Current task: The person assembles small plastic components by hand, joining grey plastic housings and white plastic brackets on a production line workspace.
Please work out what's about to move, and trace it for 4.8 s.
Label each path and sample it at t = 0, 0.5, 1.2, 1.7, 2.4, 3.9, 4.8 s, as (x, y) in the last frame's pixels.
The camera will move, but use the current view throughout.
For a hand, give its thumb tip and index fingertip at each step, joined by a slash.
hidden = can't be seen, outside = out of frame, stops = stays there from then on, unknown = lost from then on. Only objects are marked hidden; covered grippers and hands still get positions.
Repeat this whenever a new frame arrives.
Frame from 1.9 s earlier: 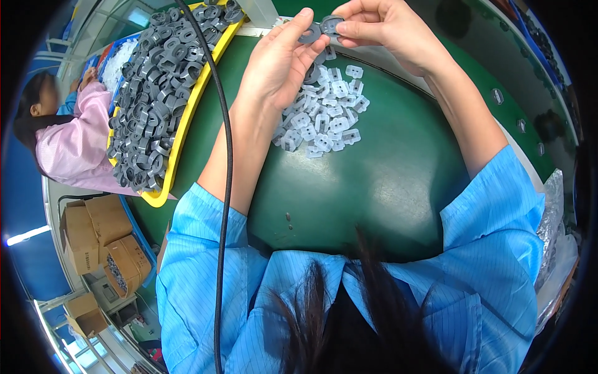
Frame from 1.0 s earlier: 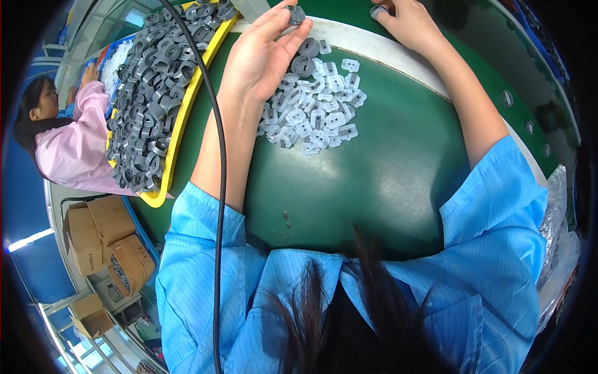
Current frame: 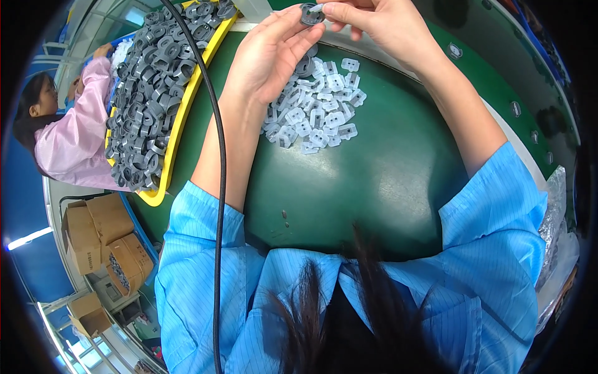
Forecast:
grey plastic housing: (311, 14) (319, 11) (328, 17) (333, 30) (380, 12) hidden (457, 54)
grey plastic housing: (310, 50) hidden hidden hidden (310, 57) (333, 15) (341, 22)
white plastic bracket: (318, 8) (320, 12) (327, 23) (332, 30) hidden hidden hidden
white plastic bracket: (349, 65) (349, 65) (349, 65) (349, 65) (349, 65) (335, 14) hidden
left hand: (294, 9)/(313, 8) (303, 8)/(319, 9) (311, 11)/(327, 13) (325, 16)/(330, 23) (302, 60)/(332, 49) (327, 27)/(323, 10) (336, 42)/(325, 19)
right hand: (322, 10)/(319, 12) (329, 12)/(339, 5) (331, 12)/(335, 14) (342, 25)/(341, 16) (378, 13)/(378, 1) (336, 9)/(330, 10) (337, 26)/(338, 4)

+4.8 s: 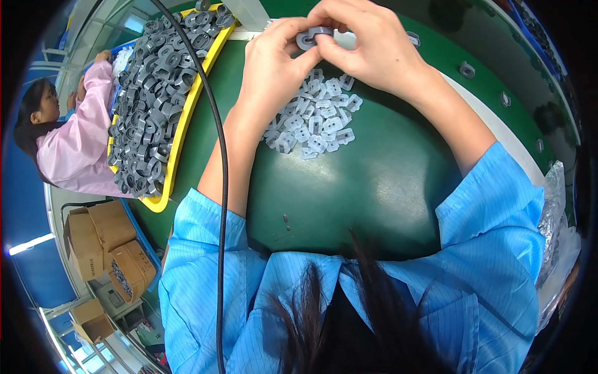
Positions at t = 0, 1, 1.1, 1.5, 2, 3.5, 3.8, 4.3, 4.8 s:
grey plastic housing: (320, 34) (366, 22) (374, 25) (414, 40) (482, 82) stops
grey plastic housing: (305, 40) (283, 31) (282, 32) (293, 32) (299, 36) hidden (452, 49) stops
grey plastic housing: hidden (284, 81) (284, 81) (284, 81) hidden (289, 66) (282, 51) (302, 42) (306, 36)
white plastic bracket: hidden (309, 48) (309, 48) (309, 48) (309, 48) (309, 48) (325, 39) (312, 31) (304, 36)
left hand: (321, 51)/(310, 29) (298, 42)/(284, 21) (297, 42)/(284, 21) (303, 45)/(293, 22) (320, 43)/(303, 23) (287, 75)/(287, 57) (291, 55)/(271, 37) (315, 51)/(298, 34) (318, 43)/(299, 26)
right hand: (318, 37)/(317, 17) (367, 13)/(367, 4) (346, 18)/(350, 12) (315, 36)/(323, 37) (303, 35)/(307, 36) (343, 18)/(343, 12) (323, 42)/(322, 30) (315, 30)/(318, 34) (301, 34)/(303, 33)

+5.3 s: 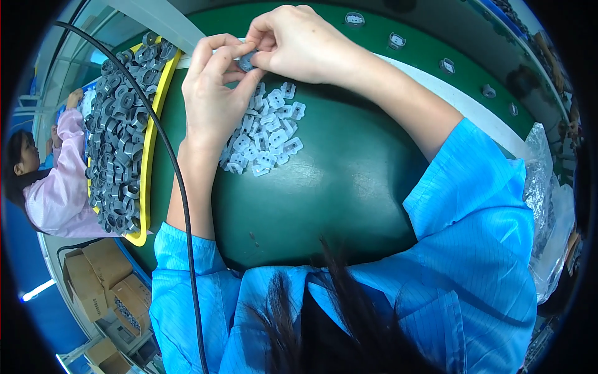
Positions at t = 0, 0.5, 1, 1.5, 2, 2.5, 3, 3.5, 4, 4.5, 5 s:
grey plastic housing: (247, 61) (266, 38) (318, 23) stops
grey plastic housing: hidden hidden hidden hidden hidden (230, 70) (230, 70) (232, 46) (241, 38) (257, 51) (247, 39)
grey plastic housing: hidden hidden hidden hidden hidden (237, 52) (221, 57) (219, 57) (242, 50) (248, 62) (234, 44)
grey plastic housing: hidden hidden hidden hidden hidden (214, 44) (193, 76) hidden hidden hidden (222, 74)
white plastic bracket: hidden hidden hidden hidden hidden (270, 71) (276, 66) (273, 68) (251, 34) (265, 48) (257, 35)
left hand: (261, 70)/(252, 46) (267, 60)/(252, 36) (240, 38)/(238, 36) (150, 80)/(130, 73) (152, 84)/(148, 67) (212, 43)/(216, 32) (183, 55)/(194, 44) (236, 59)/(230, 45) (250, 52)/(248, 39) (261, 64)/(258, 49) (227, 43)/(237, 38)
right hand: (258, 60)/(254, 48) (268, 34)/(268, 29) (309, 12)/(312, 11) (259, 62)/(261, 59) (262, 54)/(262, 50) (263, 60)/(249, 57) (278, 50)/(281, 46) (274, 69)/(275, 58) (257, 34)/(263, 33) (261, 45)/(260, 45) (261, 44)/(260, 40)

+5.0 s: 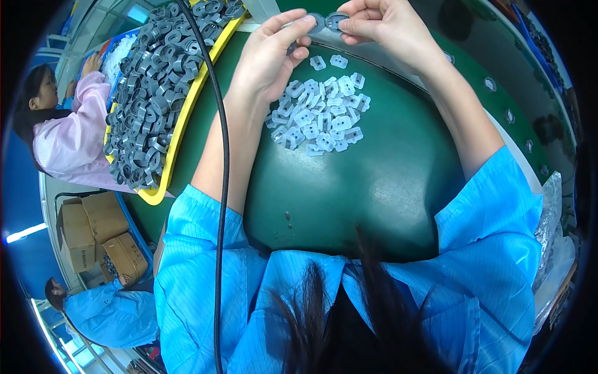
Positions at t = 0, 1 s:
grey plastic housing: (336, 22) (394, 20)
grey plastic housing: (314, 22) (300, 21)
left hand: (307, 19)/(314, 17) (283, 9)/(305, 20)
right hand: (339, 31)/(338, 27) (345, 47)/(342, 40)

